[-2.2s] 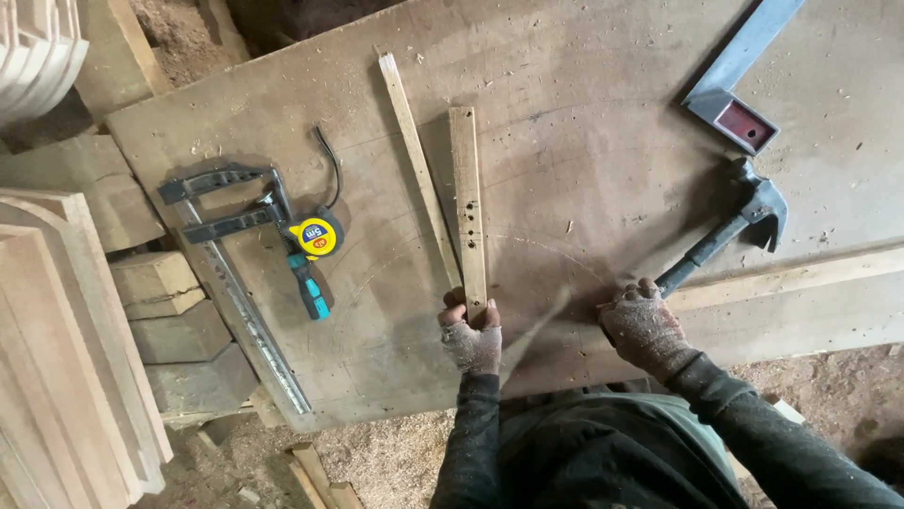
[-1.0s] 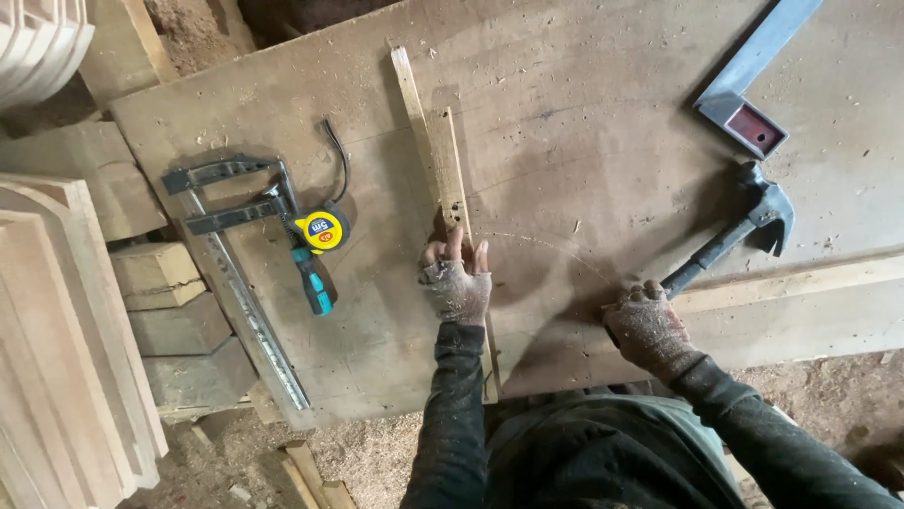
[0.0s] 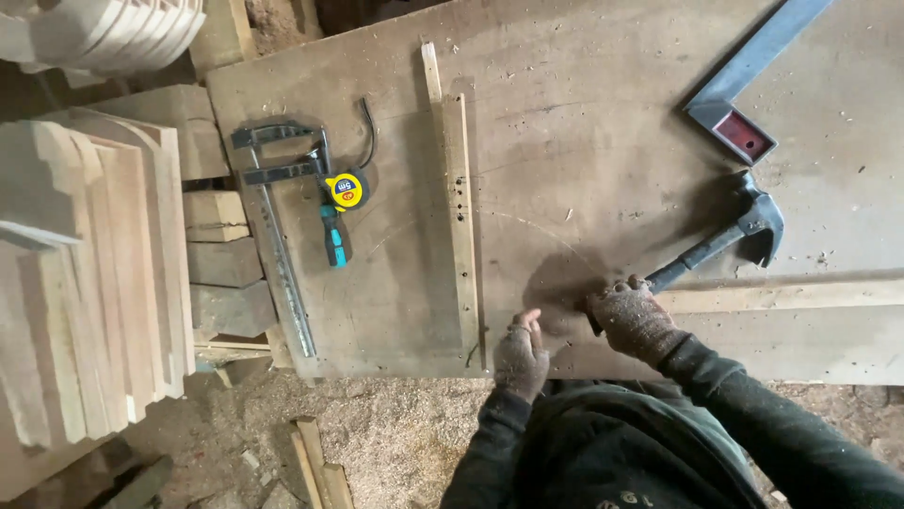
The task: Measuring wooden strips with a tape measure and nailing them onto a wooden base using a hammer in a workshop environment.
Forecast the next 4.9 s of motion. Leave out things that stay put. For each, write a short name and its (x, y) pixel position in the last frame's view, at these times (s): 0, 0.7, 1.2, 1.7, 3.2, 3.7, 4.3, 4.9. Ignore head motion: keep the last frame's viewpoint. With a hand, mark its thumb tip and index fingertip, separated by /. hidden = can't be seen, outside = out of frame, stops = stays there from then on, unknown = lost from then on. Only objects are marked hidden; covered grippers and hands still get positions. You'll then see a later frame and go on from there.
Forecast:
claw hammer: (706, 250) (706, 250) (707, 268) (442, 291) (403, 273) stops
left hand: (538, 324)/(538, 313) (502, 403)/(487, 382) (409, 384)/(407, 375) (375, 410)/(389, 412) (433, 204)/(434, 198) (440, 203)/(440, 193) (445, 203)/(444, 192) (455, 196)/(444, 189)
right hand: (603, 327)/(601, 324) (674, 302)/(686, 286) (690, 278)/(703, 269) (443, 323)/(436, 303) (580, 178)/(588, 141) stops

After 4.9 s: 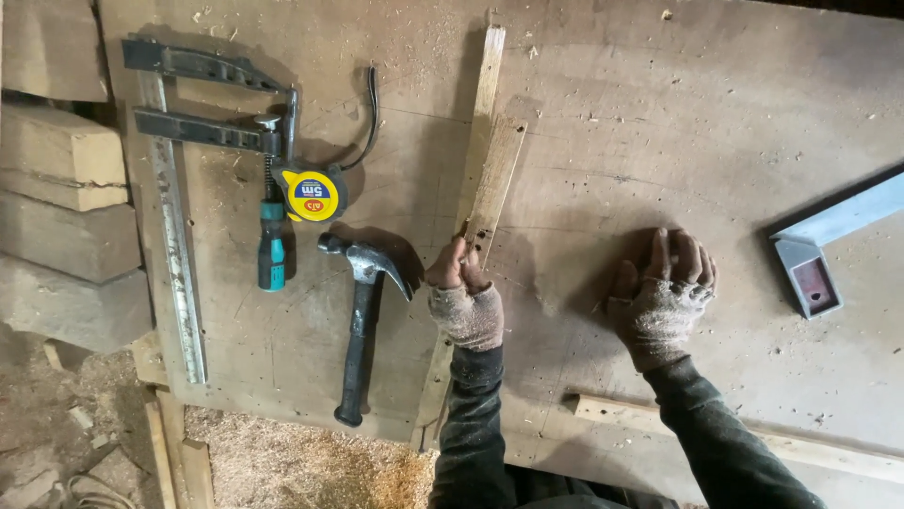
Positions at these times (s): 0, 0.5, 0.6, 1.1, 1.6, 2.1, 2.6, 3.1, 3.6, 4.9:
wooden strip with drilled holes: (469, 277) (464, 284) (464, 284) (464, 284) (452, 281) (571, 394) (585, 433) (553, 410) stops
claw hammer: (363, 317) (360, 320) (360, 320) (423, 388) outside outside outside outside outside outside
left hand: (472, 253)/(461, 241) (409, 327)/(361, 315) (398, 325)/(350, 313) (432, 412)/(407, 394) (485, 289)/(444, 261) (593, 407)/(599, 381) (637, 445)/(638, 431) (626, 421)/(629, 417) stops
right hand: (623, 268)/(657, 232) (624, 270)/(659, 235) (626, 267)/(661, 234) (462, 458)/(475, 412) outside outside outside outside outside outside

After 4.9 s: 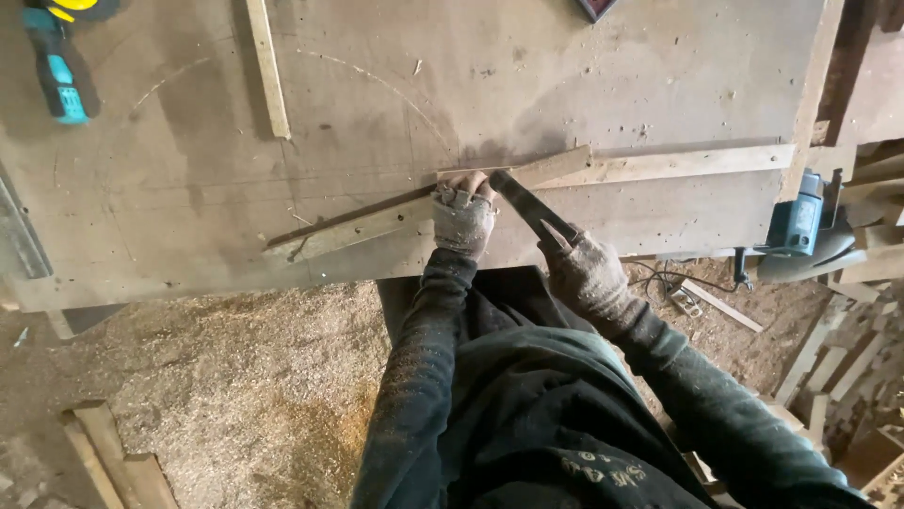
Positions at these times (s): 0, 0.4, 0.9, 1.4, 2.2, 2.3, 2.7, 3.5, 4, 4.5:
claw hammer: (554, 238) (565, 235) (629, 300) (654, 256) (660, 238) stops
yellow tape measure: (78, 4) (78, 4) (78, 4) (78, 4) (78, 4) (78, 4) (78, 4) (369, 271) (469, 316) (383, 280)
left hand: (491, 197)/(491, 184) (496, 192)/(495, 181) (425, 236)/(400, 195) (418, 230)/(401, 201) (438, 261)/(424, 246) (395, 255)/(384, 246) (128, 27)/outside (351, 233)/(389, 224) (475, 291)/(474, 287) (415, 260)/(404, 262)
right hand: (546, 249)/(529, 223) (551, 238)/(552, 229) (619, 302)/(631, 284) (614, 261)/(615, 247) (592, 279)/(590, 269) (577, 280)/(574, 273) (529, 316)/(530, 301) (479, 269)/(475, 228) (509, 306)/(498, 280) (617, 179)/(615, 186)

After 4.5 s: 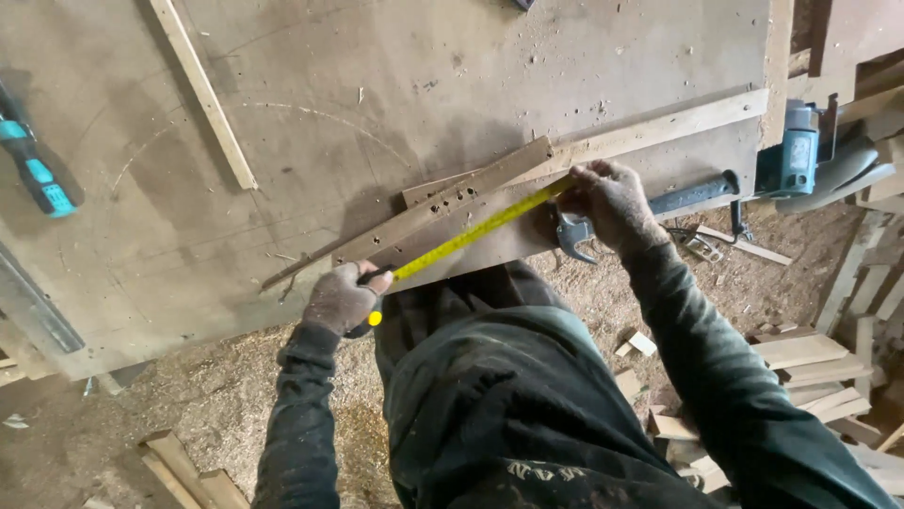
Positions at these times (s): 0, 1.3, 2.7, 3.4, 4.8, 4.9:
yellow tape measure: (364, 304) (341, 292) (333, 303) (328, 301) stops
left hand: (391, 279)/(383, 281) (359, 251)/(338, 267) (351, 258)/(328, 271) (334, 264)/(317, 280) stops
right hand: (573, 168)/(573, 174) (564, 146)/(564, 146) (551, 157)/(552, 159) (533, 163)/(536, 164) stops

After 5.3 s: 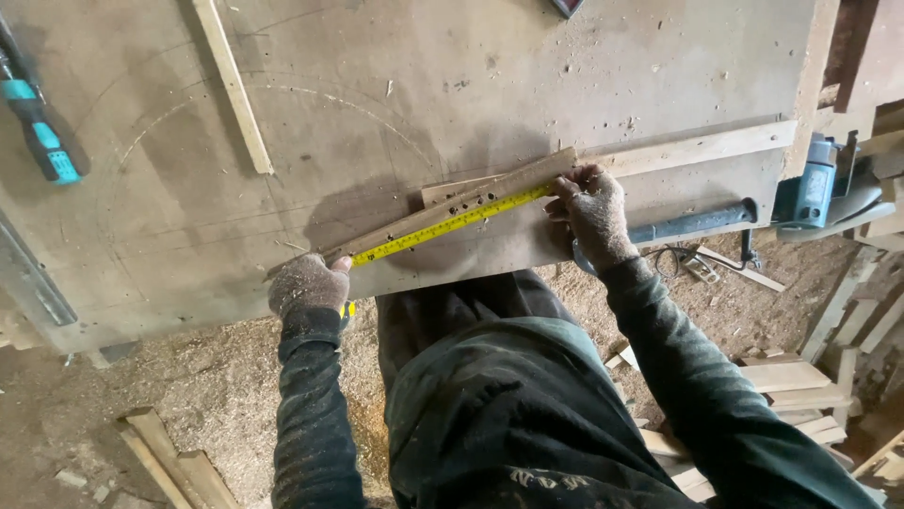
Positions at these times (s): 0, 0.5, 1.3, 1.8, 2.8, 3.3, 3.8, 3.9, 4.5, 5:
wooden strip with drilled holes: (427, 218) (427, 218) (427, 218) (427, 218) (424, 229) (430, 194) (277, 134) (271, 133) (248, 113) (248, 116)
yellow tape measure: (340, 303) (340, 303) (342, 302) (341, 308) (521, 265) (626, 156) (542, 130) (523, 119) (507, 95) (514, 98)
left hand: (348, 261)/(327, 275) (347, 262)/(325, 274) (348, 260)/(326, 274) (360, 265)/(335, 276) (472, 235)/(459, 205) (388, 234)/(372, 211) (292, 174)/(252, 159) (287, 173)/(244, 154) (251, 88)/(205, 82) (252, 92)/(214, 87)
right hand: (557, 179)/(562, 180) (558, 179)/(562, 180) (560, 174)/(564, 174) (563, 173)/(570, 172) (538, 282)/(515, 235) (623, 151)/(631, 144) (536, 125)/(545, 122) (518, 116)/(528, 113) (499, 84)/(517, 82) (511, 86)/(521, 83)

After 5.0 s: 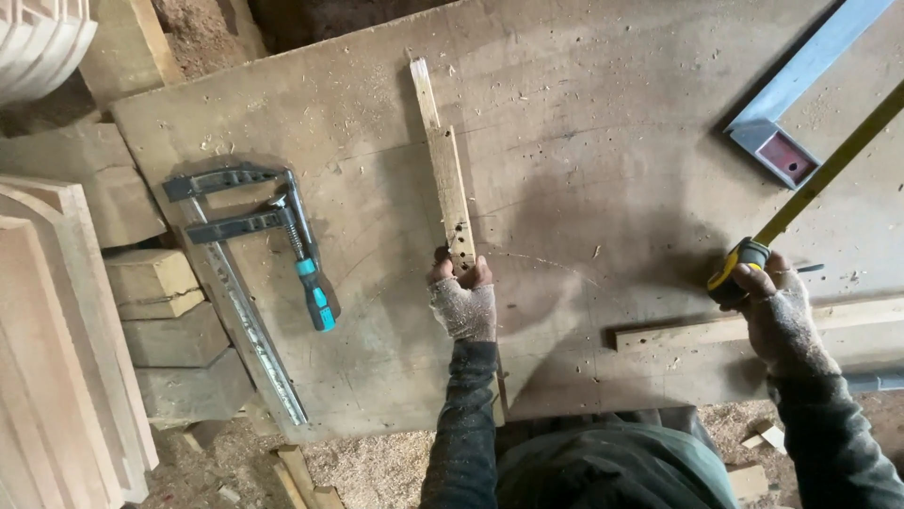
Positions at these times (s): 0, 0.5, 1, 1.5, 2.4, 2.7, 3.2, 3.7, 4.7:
wooden strip with drilled holes: (466, 273) (465, 272) (465, 271) (464, 269) (461, 267) (482, 269) (622, 330) (634, 348) (634, 348)
claw hammer: (864, 382) (864, 382) (864, 382) (864, 382) (864, 382) (864, 382) (864, 382) (864, 382) (881, 369)
yellow tape measure: (737, 273) (736, 271) (735, 270) (736, 270) (735, 267) (745, 271) (817, 356) (736, 409) (544, 322)
left hand: (480, 263)/(450, 259) (478, 260)/(453, 261) (478, 259)/(450, 256) (483, 262)/(454, 263) (471, 261)/(457, 227) (495, 266)/(493, 235) (648, 330)/(641, 306) (755, 413)/(719, 374) (566, 313)/(557, 308)
right hand: (741, 269)/(740, 252) (746, 268)/(735, 248) (744, 266)/(737, 246) (743, 265)/(737, 246) (742, 261)/(733, 245) (756, 267)/(742, 248) (839, 361)/(841, 325) (739, 439)/(741, 390) (894, 357)/(874, 378)

